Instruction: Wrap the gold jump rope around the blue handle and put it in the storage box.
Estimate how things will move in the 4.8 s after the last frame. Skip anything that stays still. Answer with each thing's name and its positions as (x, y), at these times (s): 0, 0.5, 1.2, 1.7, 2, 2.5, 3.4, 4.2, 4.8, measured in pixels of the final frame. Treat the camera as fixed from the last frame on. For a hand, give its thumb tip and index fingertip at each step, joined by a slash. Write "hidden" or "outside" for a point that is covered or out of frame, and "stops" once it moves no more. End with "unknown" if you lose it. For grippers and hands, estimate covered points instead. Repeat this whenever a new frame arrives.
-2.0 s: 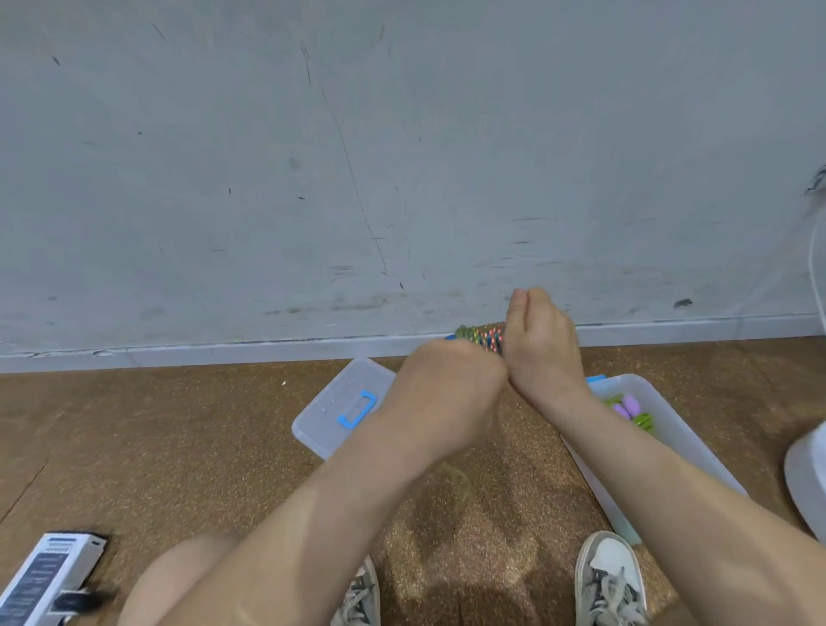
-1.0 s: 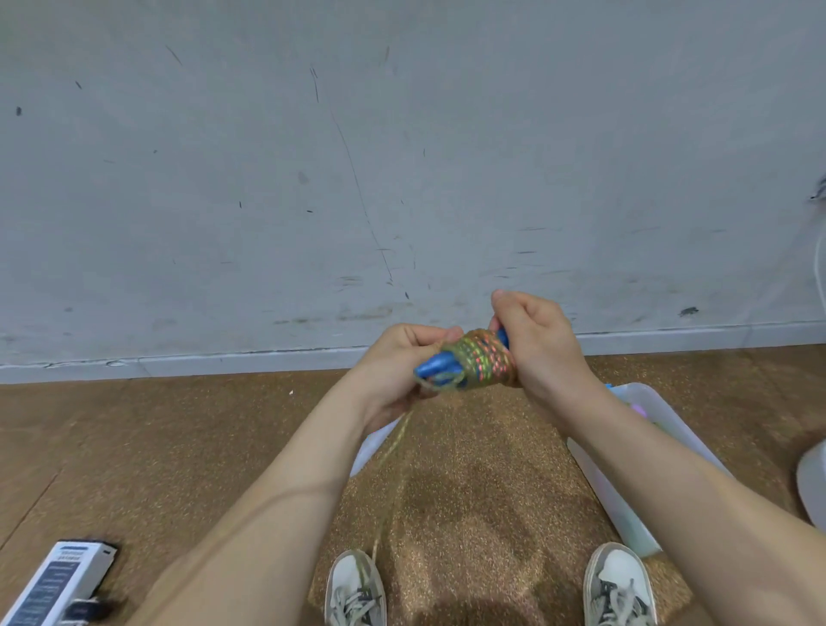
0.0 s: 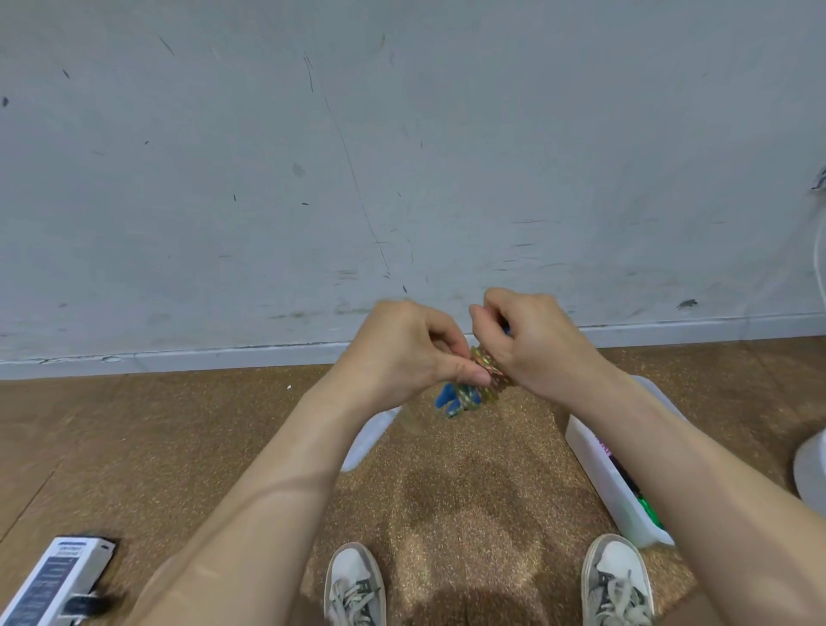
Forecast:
gold jump rope with blue handles: (483, 376) (495, 360) (515, 325) (469, 357) (474, 351) (465, 392) (492, 393) (498, 388) (511, 379)
left hand: (492, 382)/(471, 364) (490, 318)/(460, 370) (500, 354)/(484, 368) (471, 325)/(457, 329) (465, 316)/(455, 327) (469, 344)/(454, 348) (459, 374)/(454, 376) (460, 365)/(461, 361) (483, 357)/(474, 355)
right hand: (472, 305)/(504, 335) (480, 291)/(506, 322) (551, 278)/(555, 311) (474, 293)/(499, 324) (481, 286)/(505, 326) (420, 375)/(425, 382) (455, 401)/(460, 390) (457, 384)/(479, 394) (466, 365)/(485, 381)

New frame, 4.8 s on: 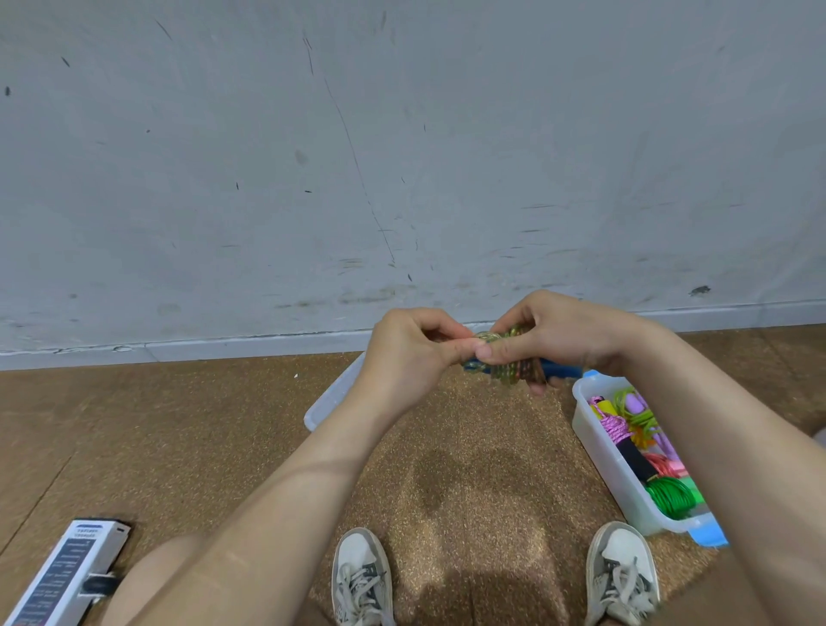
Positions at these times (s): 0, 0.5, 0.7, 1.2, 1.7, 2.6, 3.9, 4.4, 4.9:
gold jump rope with blue handles: (514, 367) (505, 326) (509, 305) (504, 316) (510, 315) (511, 323) (660, 413) (686, 462) (620, 441)
clear plastic storage box with blue latches: (643, 454) (643, 454) (643, 454) (643, 454) (643, 454) (643, 454) (643, 454) (683, 422) (602, 408)
left hand: (485, 344)/(476, 342) (457, 310)/(465, 287) (450, 303)/(449, 292) (463, 284)/(465, 291) (471, 297)/(480, 300) (512, 319)/(501, 305) (674, 400)/(668, 391) (701, 470)/(683, 443) (626, 446)/(620, 419)
right hand: (468, 353)/(488, 369) (476, 302)/(464, 323) (482, 284)/(471, 297) (486, 285)/(465, 301) (497, 267)/(486, 297) (514, 279)/(479, 300) (674, 389)/(665, 388) (722, 460)/(728, 438) (644, 441)/(658, 449)

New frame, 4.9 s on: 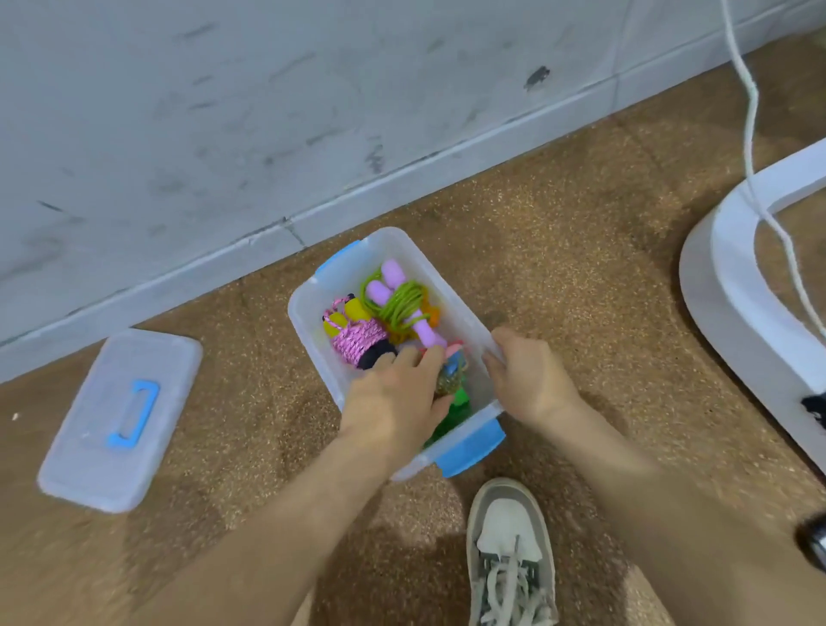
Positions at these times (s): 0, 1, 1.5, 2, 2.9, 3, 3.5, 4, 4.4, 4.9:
gold jump rope with blue handles: (450, 373) (437, 393) (413, 393) (387, 393) (387, 393) (387, 393) (387, 393) (387, 393) hidden hidden
clear plastic storage box with blue latches: (398, 352) (358, 387) (353, 419) stops
clear plastic lid with blue handle: (123, 418) (123, 418) (123, 418) (123, 418) (160, 405) (173, 402) (172, 366) (288, 305) (378, 402) (350, 391)
left hand: (456, 383)/(443, 340) (454, 404)/(423, 389) (376, 451)/(381, 457) (247, 533)/(267, 507) (41, 505)/(45, 509) (89, 500)/(86, 493) (30, 501)/(13, 498) outside (214, 466)/(214, 437) (203, 463)/(194, 443)
right hand: (487, 353)/(502, 365) (451, 374)/(452, 382) (412, 397)/(401, 389) (259, 452)/(229, 464) (62, 479)/(68, 462) (84, 485)/(91, 455) (66, 357)/(118, 363) (258, 312)/(253, 302) (433, 398)/(451, 421) (394, 360)/(400, 374)

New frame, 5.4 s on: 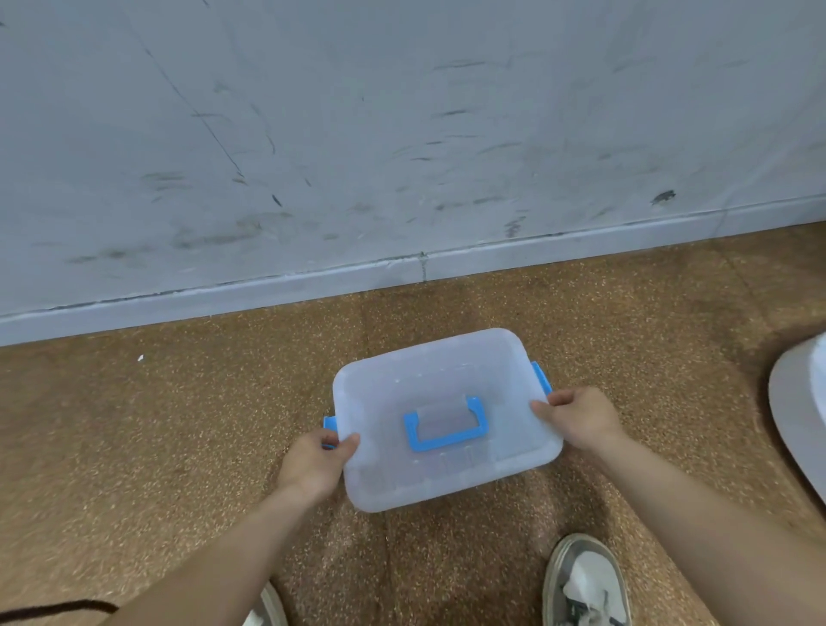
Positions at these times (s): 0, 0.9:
left hand: (359, 432)/(350, 447) (350, 449)/(332, 433)

